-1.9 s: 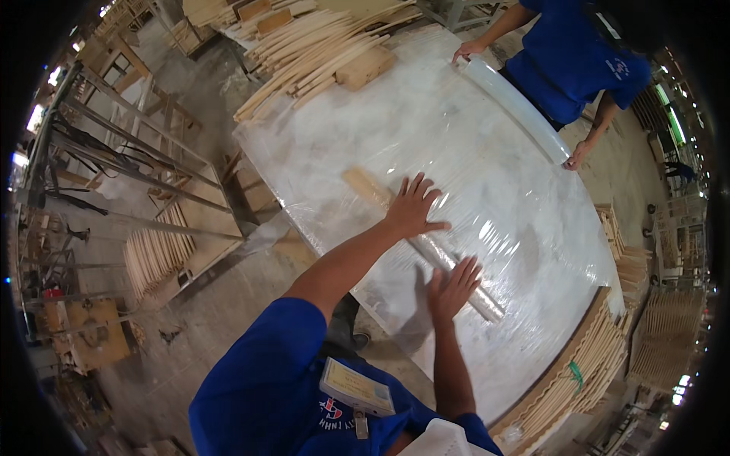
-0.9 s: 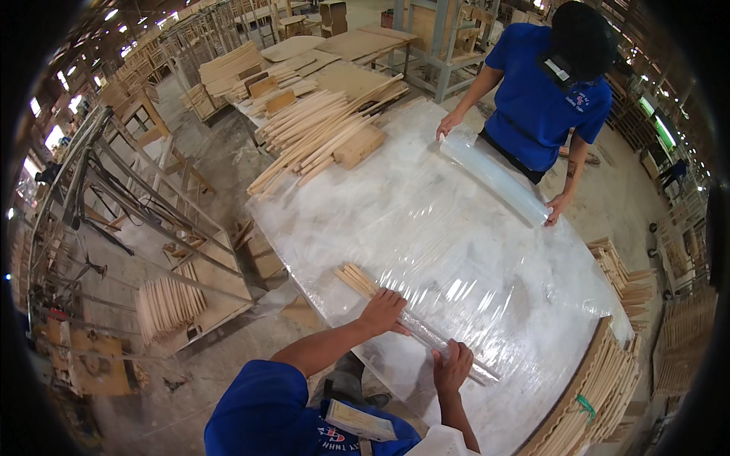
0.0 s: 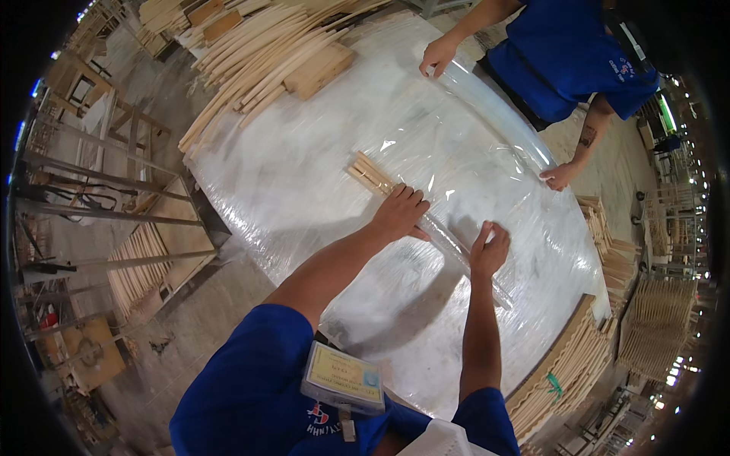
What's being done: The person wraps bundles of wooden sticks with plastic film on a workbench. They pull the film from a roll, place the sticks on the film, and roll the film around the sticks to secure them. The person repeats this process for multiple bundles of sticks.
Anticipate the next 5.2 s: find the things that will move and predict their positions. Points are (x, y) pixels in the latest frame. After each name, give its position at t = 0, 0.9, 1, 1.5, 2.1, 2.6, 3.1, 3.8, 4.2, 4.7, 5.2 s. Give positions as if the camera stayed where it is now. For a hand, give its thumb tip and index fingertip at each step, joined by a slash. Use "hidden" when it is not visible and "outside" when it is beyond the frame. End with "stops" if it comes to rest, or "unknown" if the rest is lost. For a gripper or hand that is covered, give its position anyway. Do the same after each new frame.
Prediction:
film-wrapped bundle of wooden sticks: (435, 229) (397, 273) (409, 259) (431, 217) (392, 277) (429, 229) (393, 270) (431, 235) (416, 235) (385, 264) (428, 228)
left hand: (428, 239)/(424, 203) (394, 272)/(383, 234) (396, 274)/(388, 235) (426, 229)/(422, 196) (394, 262)/(388, 213) (420, 237)/(420, 201) (380, 271)/(377, 240) (422, 235)/(418, 201) (404, 245)/(404, 210) (386, 250)/(374, 218) (412, 236)/(417, 198)
right hand: (474, 225)/(492, 221) (407, 290)/(443, 273) (421, 275)/(456, 259) (452, 240)/(476, 234) (377, 308)/(416, 288) (468, 204)/(488, 199) (409, 293)/(429, 283) (458, 224)/(485, 212) (426, 254)/(447, 255) (393, 286)/(428, 269) (462, 220)/(479, 216)

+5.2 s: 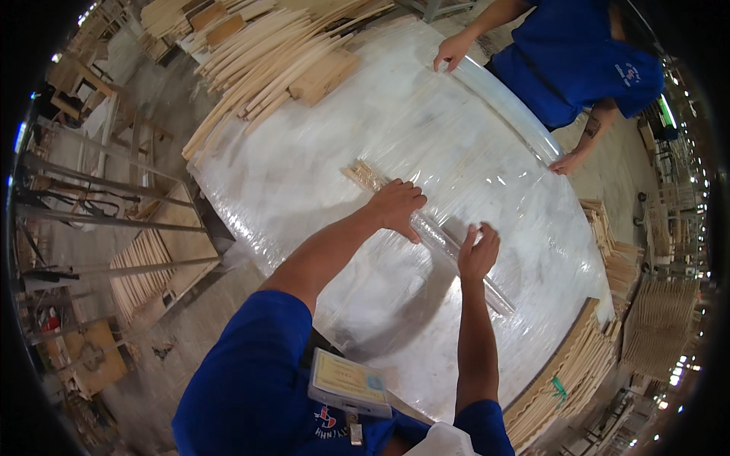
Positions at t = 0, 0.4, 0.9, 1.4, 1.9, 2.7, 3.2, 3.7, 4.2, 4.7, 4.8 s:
film-wrapped bundle of wooden sticks: (433, 236) (405, 264) (399, 253) (409, 240) (379, 285) (400, 273) (394, 282) (412, 251) (381, 289) (420, 245) (427, 244)
left hand: (417, 243)/(421, 205) (386, 271)/(383, 233) (387, 253)/(380, 217) (393, 253)/(393, 216) (375, 284)/(372, 250) (386, 282)/(381, 246) (387, 278)/(379, 247) (402, 262)/(406, 222) (370, 298)/(372, 257) (414, 258)/(414, 219) (417, 256)/(418, 217)
right hand: (467, 228)/(484, 222) (409, 280)/(434, 272) (419, 251)/(453, 233) (422, 260)/(443, 257) (387, 316)/(424, 299) (413, 299)/(439, 295) (409, 301)/(446, 288) (433, 272)/(455, 269) (379, 325)/(412, 310) (462, 234)/(488, 227) (473, 234)/(488, 230)

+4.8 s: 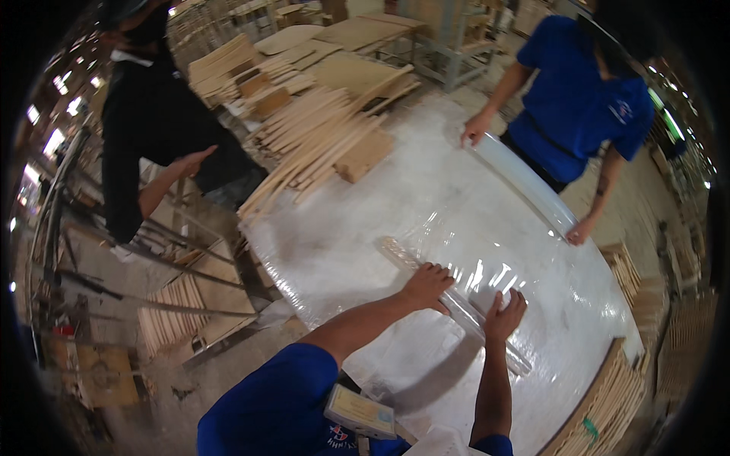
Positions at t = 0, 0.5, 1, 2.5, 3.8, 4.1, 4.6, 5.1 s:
film-wrapped bundle of wooden sticks: (456, 304) (408, 349) (447, 309) (448, 300) (444, 308) (409, 344) (427, 322) (441, 299)
left hand: (447, 315)/(447, 281) (398, 355)/(398, 321) (436, 324)/(445, 281) (445, 315)/(443, 281) (437, 319)/(437, 283) (402, 352)/(396, 324) (427, 336)/(425, 298) (446, 313)/(441, 283)
right hand: (496, 291)/(510, 287) (410, 374)/(439, 361) (480, 297)/(503, 285) (486, 302)/(495, 299) (453, 330)/(479, 325) (424, 364)/(449, 355) (461, 327)/(488, 312) (459, 326)/(483, 316)

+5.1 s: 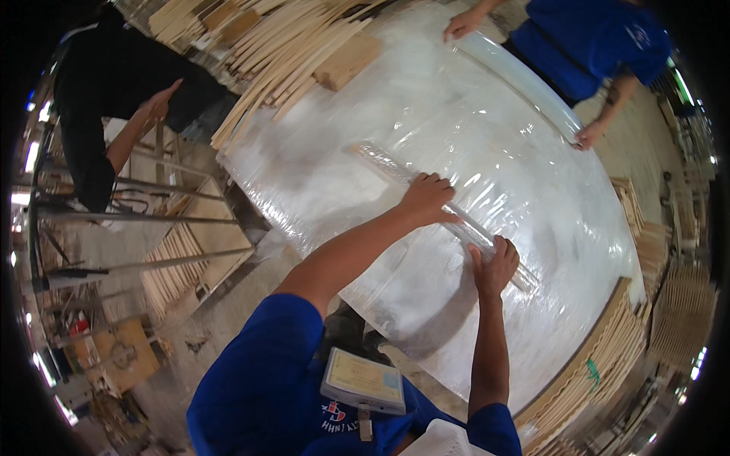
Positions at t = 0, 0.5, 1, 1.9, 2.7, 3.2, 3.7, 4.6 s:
film-wrapped bundle of wooden sticks: (451, 215) (417, 261) (463, 208) (444, 240) (427, 259) (455, 225) (442, 235) (462, 205)
left hand: (456, 231)/(449, 198) (420, 260)/(410, 234) (455, 224)/(456, 184) (444, 228)/(433, 213) (422, 274)/(417, 238) (457, 243)/(454, 204) (441, 255)/(441, 213) (465, 228)/(464, 187)
right hand: (470, 246)/(496, 237) (423, 300)/(456, 283) (510, 205)/(527, 201) (454, 264)/(491, 249) (450, 290)/(479, 286) (491, 240)/(523, 231) (471, 261)/(488, 260) (514, 209)/(530, 206)

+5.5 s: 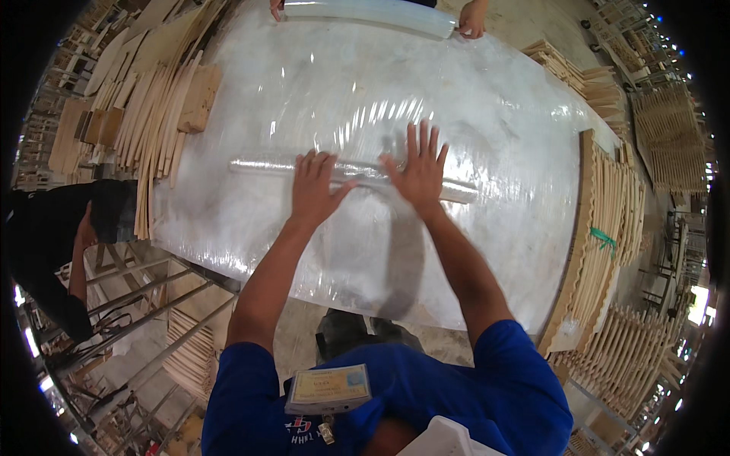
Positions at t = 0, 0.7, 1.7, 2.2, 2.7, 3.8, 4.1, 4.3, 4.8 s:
film-wrapped bundle of wooden sticks: (356, 174) (344, 220) (334, 188) (285, 216) (247, 265) (277, 289) (268, 336) (268, 376) (154, 382)
left hand: (356, 186)/(335, 152) (360, 230)/(340, 196) (367, 199)/(350, 174) (226, 171)/(240, 164) (204, 209)/(229, 201) (187, 294)/(198, 287) (196, 364)/(203, 348) (200, 398)/(209, 386) (128, 378)/(128, 357)
right hand: (385, 157)/(417, 124) (387, 229)/(411, 208) (378, 208)/(392, 185) (370, 253)/(388, 225) (217, 218)/(226, 202) outside unknown

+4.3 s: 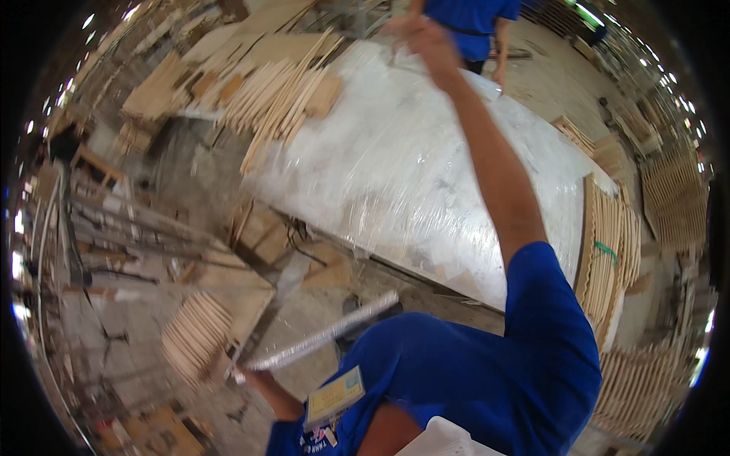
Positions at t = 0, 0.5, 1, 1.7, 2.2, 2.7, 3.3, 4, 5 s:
film-wrapped bundle of wooden sticks: (319, 337) (210, 282) (387, 203) (650, 332) (631, 399) outside (544, 438) hidden hidden
bunch of bare wooden sticks: hidden hidden hidden hidden hidden hidden hidden (607, 281) (597, 298)
left hand: (227, 345)/(238, 341) (169, 274)/(176, 260) (338, 109)/(367, 100) (608, 371)/(607, 361) (684, 341)/(682, 344) (534, 416)/(534, 407) (520, 378)/(510, 368) (550, 309)/(542, 306) (592, 313)/(586, 317)
right hand: (394, 31)/(386, 32) (248, 304)/(245, 269) (409, 310)/(412, 303) (553, 378)/(554, 372) (541, 423)/(537, 423) (518, 438)/(513, 437) (552, 423)/(546, 423) (591, 309)/(598, 313) (592, 319)/(595, 322)

